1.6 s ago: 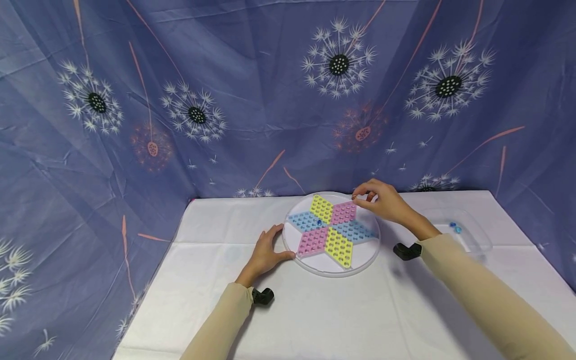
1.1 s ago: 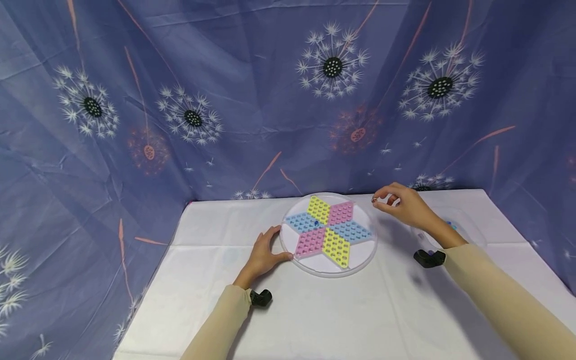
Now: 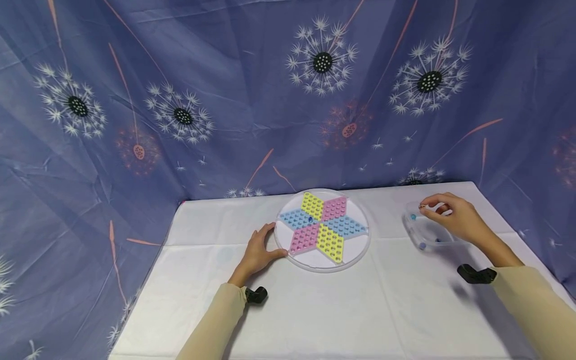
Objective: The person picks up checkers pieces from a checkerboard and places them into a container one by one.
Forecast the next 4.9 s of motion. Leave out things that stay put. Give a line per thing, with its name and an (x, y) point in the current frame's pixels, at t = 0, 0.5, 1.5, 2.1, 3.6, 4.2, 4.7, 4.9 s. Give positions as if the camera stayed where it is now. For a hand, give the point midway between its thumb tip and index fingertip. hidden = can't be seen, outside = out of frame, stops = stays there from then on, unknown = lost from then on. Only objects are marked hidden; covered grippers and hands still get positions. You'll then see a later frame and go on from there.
small brownish glass marble: (421, 206) (424, 211) (423, 217) (417, 229) stops
right hand: (427, 209) (429, 213) (426, 219) (426, 217) (416, 207) (405, 204) (389, 203) (380, 202)

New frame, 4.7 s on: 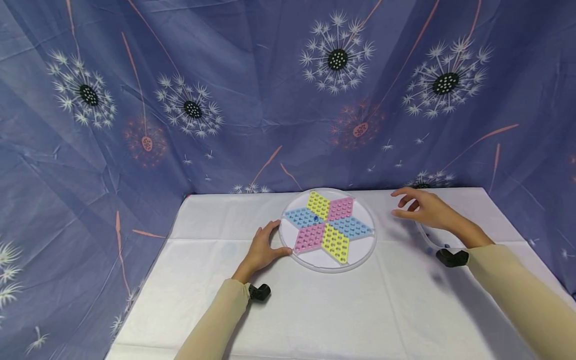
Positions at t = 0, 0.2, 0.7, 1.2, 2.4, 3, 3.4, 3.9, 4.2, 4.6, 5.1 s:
right hand: (398, 205) (389, 204) (364, 203) (344, 206) (319, 219) stops

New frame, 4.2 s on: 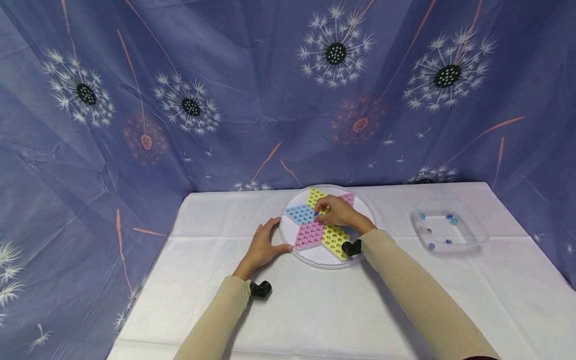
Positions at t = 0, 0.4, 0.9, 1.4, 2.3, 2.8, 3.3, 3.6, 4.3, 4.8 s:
dark blue glass marble: (316, 214) (316, 214) (317, 211) (312, 202) (318, 201) (324, 199) (327, 201) (330, 201) (343, 200) (360, 200)
right hand: (320, 218) (321, 218) (320, 215) (316, 206) (321, 204) (329, 202) (332, 204) (335, 204) (349, 204) (367, 203)

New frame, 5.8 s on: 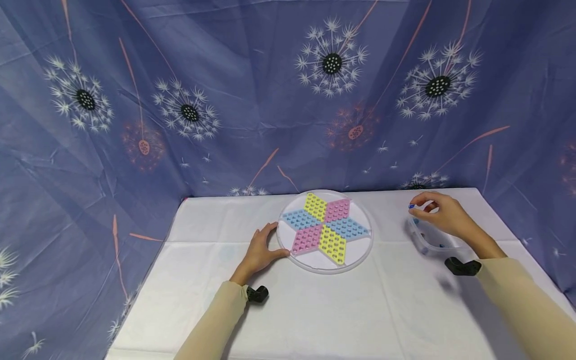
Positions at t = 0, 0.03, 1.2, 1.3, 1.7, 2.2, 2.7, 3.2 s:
dark blue glass marble: (411, 206) (413, 207) (422, 219) (421, 219) (422, 220) (422, 220) (422, 226) (422, 232)
right hand: (416, 209) (417, 209) (425, 221) stops

